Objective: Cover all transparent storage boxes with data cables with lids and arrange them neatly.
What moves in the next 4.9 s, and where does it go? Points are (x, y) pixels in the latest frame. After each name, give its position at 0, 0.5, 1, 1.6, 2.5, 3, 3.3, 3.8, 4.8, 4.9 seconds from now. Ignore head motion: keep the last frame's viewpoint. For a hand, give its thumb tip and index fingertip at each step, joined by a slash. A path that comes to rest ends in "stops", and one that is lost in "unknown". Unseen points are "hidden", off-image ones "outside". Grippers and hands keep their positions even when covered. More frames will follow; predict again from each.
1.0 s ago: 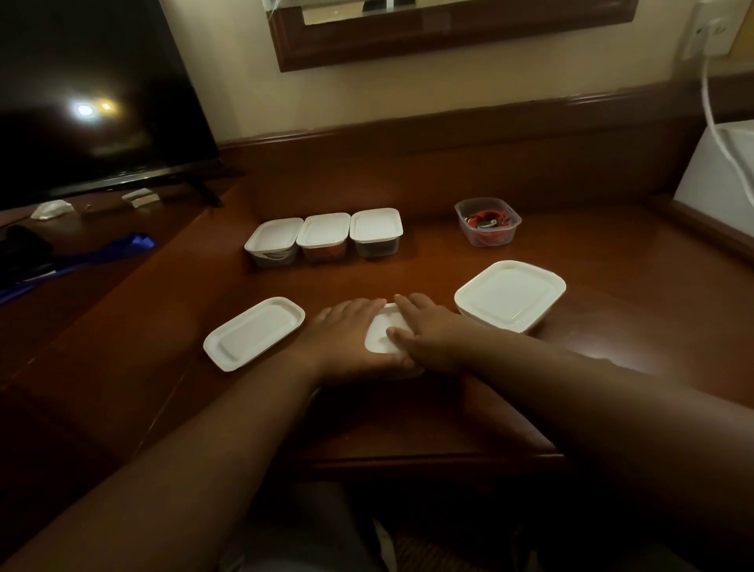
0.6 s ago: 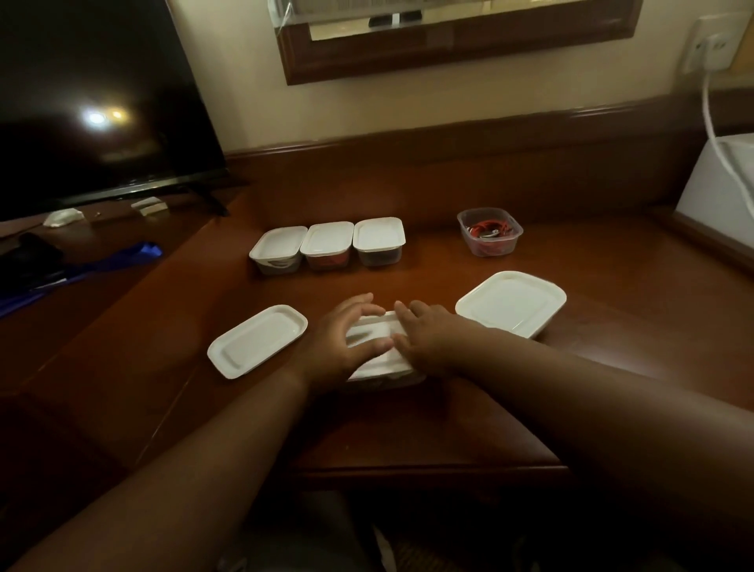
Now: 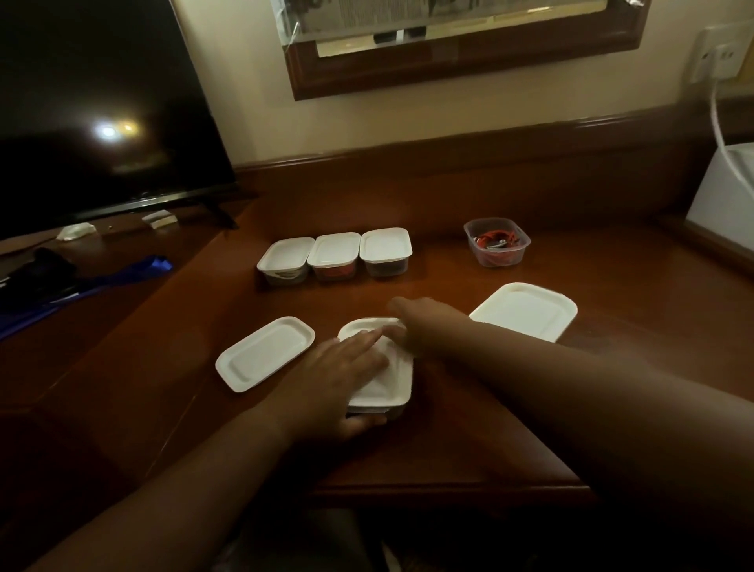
clear storage box with white lid: (376, 367) (316, 294) (282, 240) stops
clear storage box with white lid: (524, 315) (524, 315) (524, 315) (524, 315) (404, 327) (337, 241) (333, 236) stops
clear box with red and white cables: (496, 242) (496, 242) (496, 242) (496, 242) (496, 242) (496, 242) (496, 242) (496, 242) (462, 269) (456, 283)
white plastic lid: (265, 354) (265, 354) (265, 354) (265, 354) (288, 352) (283, 326) (280, 321) (280, 319) (329, 323) (331, 325)
left hand: (383, 417)/(390, 358) (329, 320)/(335, 288) (284, 259)/(290, 240) (314, 303)/(305, 306) (311, 354)/(308, 335) (308, 328)/(302, 311) (303, 320)/(299, 308) (303, 320)/(298, 309) (366, 344)/(350, 319) (362, 348)/(352, 325)
right hand: (381, 329)/(389, 315) (368, 311)/(367, 302) (356, 325)/(366, 297) (392, 341)/(395, 324) (416, 367)/(396, 317) (344, 265)/(335, 233) (340, 259)/(331, 231) (332, 261)/(329, 233) (470, 296)/(466, 284) (474, 309)/(470, 297)

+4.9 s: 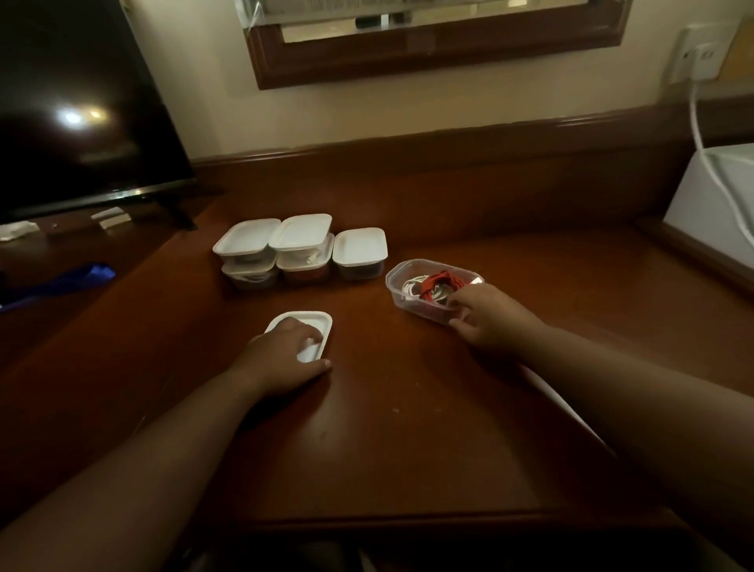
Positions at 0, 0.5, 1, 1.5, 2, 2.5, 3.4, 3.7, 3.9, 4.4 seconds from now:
clear box with red and white cables: (432, 291) (433, 351) (394, 361) (399, 369) (402, 369) (401, 367) (388, 366) (392, 371) (390, 368) (364, 323)
white plastic lid: (296, 340) (310, 360) (344, 311) (381, 334) (398, 351) (397, 352) (386, 350) (388, 352) (386, 352) (362, 307)
left hand: (331, 363)/(321, 337) (313, 399)/(332, 373) (318, 319)/(329, 301) (365, 360)/(381, 343) (407, 379)/(406, 360) (421, 382)/(391, 315) (419, 385)/(387, 318) (409, 362)/(393, 320) (399, 416)/(406, 354) (374, 346)/(376, 305)
right hand: (449, 321)/(446, 307) (463, 383)/(483, 373) (425, 395)/(442, 310) (422, 396)/(439, 317) (420, 392)/(431, 321) (420, 395)/(428, 318) (399, 339)/(399, 308) (398, 339)/(397, 304) (403, 323)/(436, 299) (414, 300)/(403, 292)

